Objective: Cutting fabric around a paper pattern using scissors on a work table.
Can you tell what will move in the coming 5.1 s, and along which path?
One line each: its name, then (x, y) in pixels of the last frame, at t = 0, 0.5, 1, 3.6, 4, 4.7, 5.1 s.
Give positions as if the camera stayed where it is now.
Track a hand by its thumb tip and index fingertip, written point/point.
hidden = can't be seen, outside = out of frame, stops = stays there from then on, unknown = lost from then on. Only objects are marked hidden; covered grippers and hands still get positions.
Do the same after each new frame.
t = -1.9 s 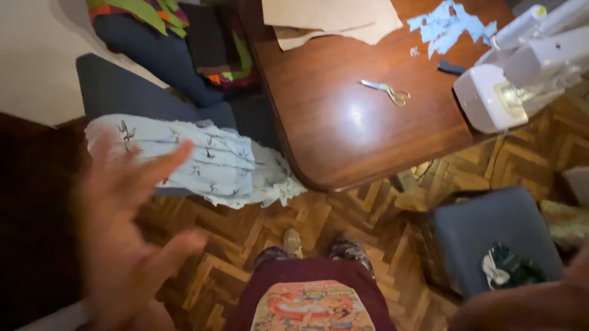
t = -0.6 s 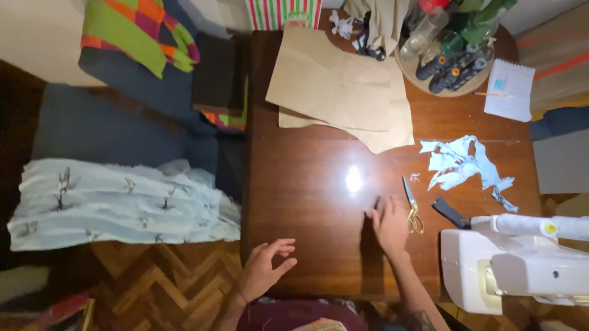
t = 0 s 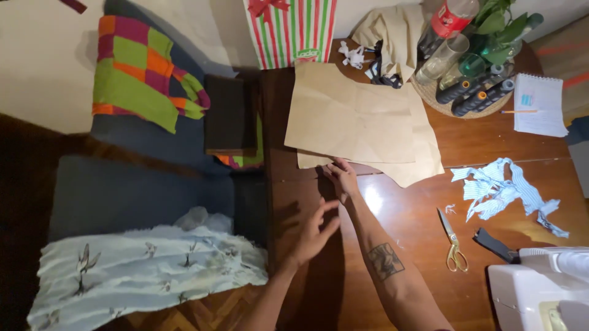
brown paper pattern piece: (350, 118) (355, 119) (352, 107) (396, 50) stops
brown paper pattern piece with curved armhole: (400, 169) (388, 177) (362, 187) (344, 240) (344, 240) (334, 205) (353, 87)
left hand: (339, 218)/(339, 201) (349, 158)/(338, 147) (345, 144)/(333, 130) (350, 123)/(358, 112) (274, 219)/(284, 207) (286, 193)/(289, 182) (316, 122)/(316, 120)
right hand: (328, 165)/(332, 156) (331, 173)/(326, 167) (336, 226)/(328, 222) (347, 308)/(345, 296) (360, 279)/(357, 262) (426, 270)/(399, 250) (427, 310)/(406, 294)

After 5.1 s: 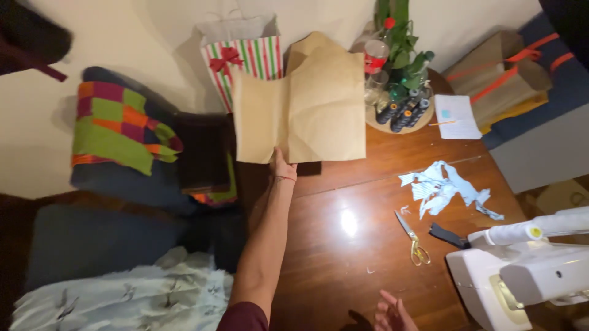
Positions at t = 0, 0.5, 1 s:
brown paper pattern piece with curved armhole: (304, 112) (289, 121) (289, 121)
left hand: (277, 145)/(278, 143) (298, 164)/(299, 168) (236, 241)/(239, 232)
right hand: (401, 298)/(381, 289) (394, 299)/(377, 293) (352, 276)/(339, 273)

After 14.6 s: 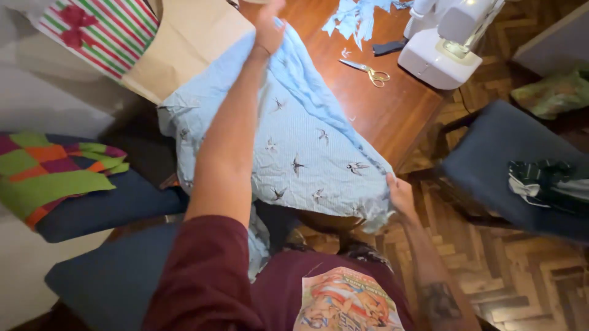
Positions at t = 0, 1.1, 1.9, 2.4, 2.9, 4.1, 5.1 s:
light blue bird-print fabric: (285, 138) (257, 132) (196, 242) (245, 144) (268, 104) (272, 101) (292, 94)
right hand: (388, 175)/(386, 184) (330, 139)/(324, 140) (257, 95)/(254, 94) outside outside (320, 67)/(321, 69) unknown

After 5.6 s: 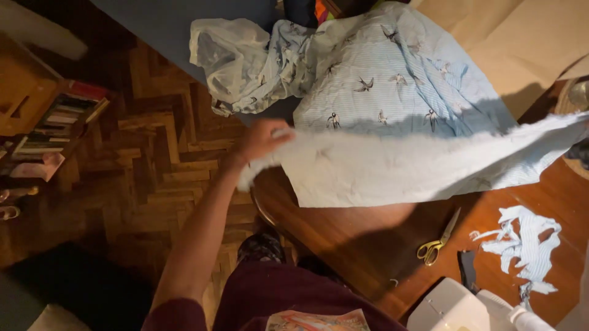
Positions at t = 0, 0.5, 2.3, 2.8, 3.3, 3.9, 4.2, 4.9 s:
light blue bird-print fabric: (405, 124) (402, 102) (423, 77) (465, 73) (522, 68) (434, 135) (424, 133) (416, 129)
left hand: (293, 139)/(292, 136) (306, 89)/(296, 70) (297, 61)/(316, 50) unknown

